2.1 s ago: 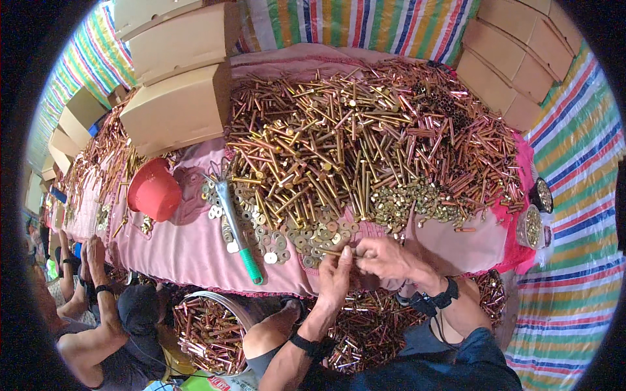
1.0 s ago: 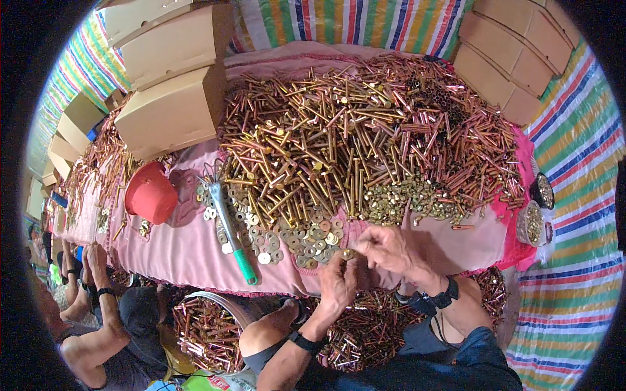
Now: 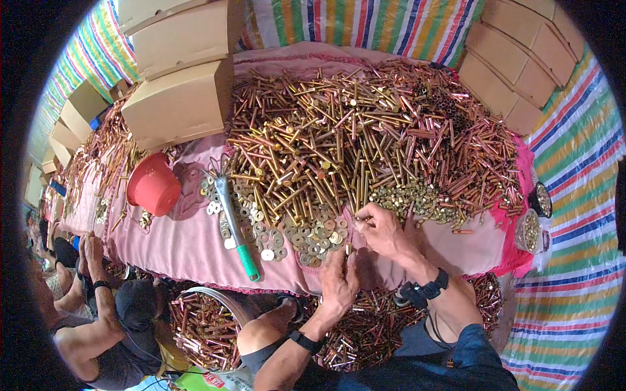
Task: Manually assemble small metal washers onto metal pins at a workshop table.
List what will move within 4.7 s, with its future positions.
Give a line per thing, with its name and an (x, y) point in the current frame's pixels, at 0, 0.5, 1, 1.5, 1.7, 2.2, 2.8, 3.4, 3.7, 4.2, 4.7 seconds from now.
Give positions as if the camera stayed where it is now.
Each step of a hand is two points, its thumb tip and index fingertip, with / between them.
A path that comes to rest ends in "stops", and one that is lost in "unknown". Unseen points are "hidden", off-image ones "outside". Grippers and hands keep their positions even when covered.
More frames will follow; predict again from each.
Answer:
brass bolt: (348, 250) (356, 252) (358, 249) (363, 247) (362, 246) (363, 249) (367, 251) (363, 252) (368, 258) (374, 248) hidden
copper-coloured metal sleeve: hidden hidden (446, 198) (365, 239) (363, 258) (381, 228) (377, 236) (364, 258) hidden hidden hidden
left hand: (353, 254)/(350, 254) (363, 257)/(360, 251) (362, 254)/(361, 252) (368, 252)/(367, 246) (365, 254)/(363, 243) (367, 254)/(365, 242) (370, 259)/(368, 242) (357, 266)/(351, 247) (363, 260)/(364, 250) (369, 263)/(367, 249) (376, 258)/(368, 229)
right hand: (356, 223)/(360, 218) (424, 210)/(424, 204) (444, 202)/(446, 195) (380, 244)/(375, 243) (373, 261)/(372, 254) (373, 236)/(366, 243) (373, 246)/(368, 244) (362, 263)/(358, 259) (377, 266)/(365, 260) (377, 264)/(371, 257) (384, 241)/(375, 231)

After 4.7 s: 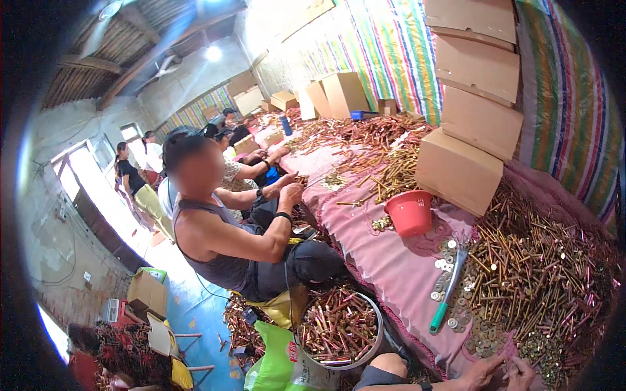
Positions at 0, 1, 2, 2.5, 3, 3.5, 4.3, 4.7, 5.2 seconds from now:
left hand: (493, 378)/(507, 355) (496, 385)/(513, 362) (483, 380)/(499, 369) (486, 376)/(495, 369) (483, 377)/(497, 368) (485, 381)/(495, 372) (488, 381)/(498, 369) (492, 382)/(505, 361) outside/(494, 379)
right hand: (513, 367)/(513, 357) (511, 373)/(511, 367) (495, 375)/(503, 369) (493, 376)/(501, 371) (495, 371)/(504, 372) (503, 376)/(512, 366) (495, 384)/(508, 374) (500, 378)/(508, 372) (526, 345)/(527, 348)

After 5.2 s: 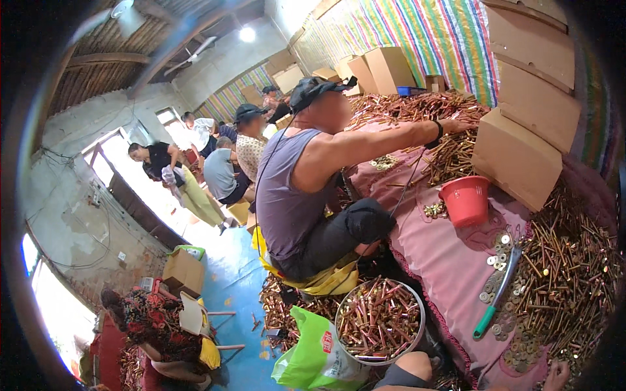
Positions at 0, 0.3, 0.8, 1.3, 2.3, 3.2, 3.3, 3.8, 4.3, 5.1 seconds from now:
brass bolt: hidden hidden hidden (520, 364) (522, 374) (522, 376) (520, 375) (521, 375) (522, 379) (521, 382)
left hand: outside outside (518, 378)/(516, 374) (521, 370)/(517, 371) (519, 380)/(521, 374) (521, 382)/(526, 374) (520, 381)/(520, 378) (519, 380)/(519, 377) (521, 384)/(520, 380) (523, 385)/(526, 380)
right hand: (556, 363)/(555, 366) (560, 350)/(562, 359) (547, 361)/(546, 368) (548, 375)/(548, 377) (547, 360)/(545, 361) unknown

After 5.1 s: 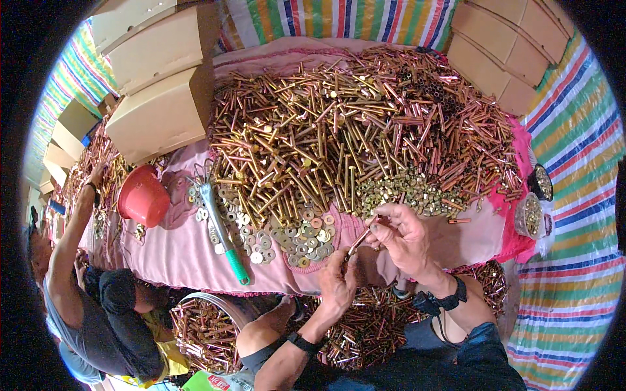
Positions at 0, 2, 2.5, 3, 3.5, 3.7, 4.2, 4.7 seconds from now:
brass bolt: (348, 256) (351, 255) (350, 256) (354, 258) (381, 282) hidden hidden hidden
brass bolt: hidden hidden hidden hidden (355, 189) (348, 191) (338, 259) (336, 258)
left hand: (354, 256)/(351, 249) (350, 272)/(351, 250) (347, 274)/(348, 250) (352, 272)/(351, 254) (378, 289)/(373, 281) (369, 284)/(367, 277) (337, 271)/(336, 252) (342, 264)/(337, 260)
right hand: (373, 228)/(375, 213) (351, 262)/(355, 250) (350, 261)/(355, 251) (349, 267)/(360, 254) (358, 212)/(369, 215) (348, 203)/(365, 209) (343, 260)/(357, 263) (338, 225)/(332, 213)

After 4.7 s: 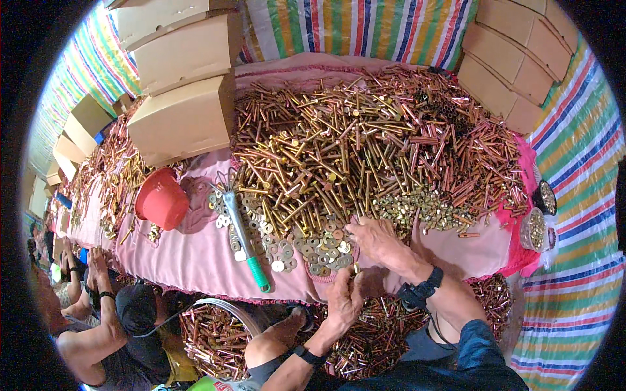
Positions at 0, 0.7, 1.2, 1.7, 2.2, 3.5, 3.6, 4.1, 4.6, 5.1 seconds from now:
brass bolt: (356, 268) (360, 260) (356, 259) (366, 259) (370, 258) (370, 260) stops
copper-coloured metal sleeve: (469, 235) (469, 235) (469, 235) (425, 220) (387, 240) hidden hidden hidden hidden hidden
left hand: (361, 274)/(356, 270) (361, 268)/(359, 263) (363, 263)/(360, 255) (368, 264)/(364, 259) (371, 266)/(368, 257) (372, 267)/(369, 253) (371, 272)/(368, 254) (370, 272)/(370, 254) (366, 278)/(369, 255) (371, 275)/(370, 257)
right hand: (356, 237)/(351, 226) (370, 253)/(377, 257) (470, 243)/(469, 236) (417, 230)/(417, 213) (379, 250)/(381, 225) (381, 264)/(386, 256) (379, 265)/(382, 257) (378, 260)/(375, 254) (373, 266)/(375, 258) (371, 272)/(380, 262)

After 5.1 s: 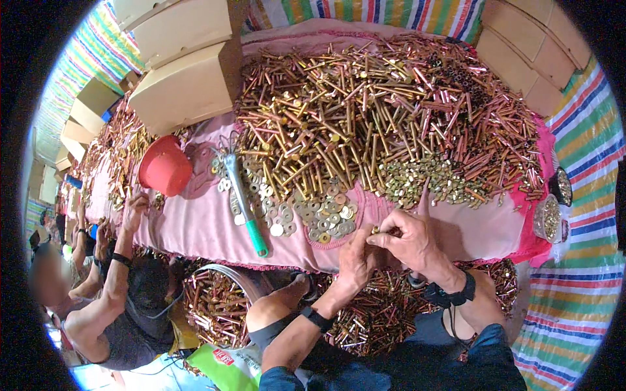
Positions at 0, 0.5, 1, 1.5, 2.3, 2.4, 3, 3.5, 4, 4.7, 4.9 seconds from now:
brass bolt: (375, 232) (373, 237) (392, 252) hidden hidden hidden hidden hidden hidden hidden hidden
brass bolt: hidden hidden (367, 176) (361, 186) (364, 240) (368, 241) (360, 233) (359, 230) (359, 234) (357, 239) (365, 237)
flat metal washer: hidden hidden hidden hidden hidden hidden (364, 221) (359, 233) hidden hidden hidden
left hand: (374, 245)/(374, 226) (377, 249)/(375, 233) (396, 262)/(390, 256) (359, 243)/(364, 246) (369, 246)/(366, 239) (373, 246)/(370, 239) (364, 240)/(363, 235) (367, 238)/(360, 224) (365, 237)/(366, 233) (363, 243)/(360, 243) (368, 242)/(365, 238)
right hand: (372, 241)/(383, 232) (369, 246)/(383, 233) (378, 202)/(388, 203) (368, 208)/(380, 210) (371, 200)/(377, 193) (368, 194)/(375, 192) (365, 214)/(371, 224) (393, 199)/(395, 198) (380, 202)/(389, 197) (408, 158)/(421, 155) (380, 169)/(394, 160)

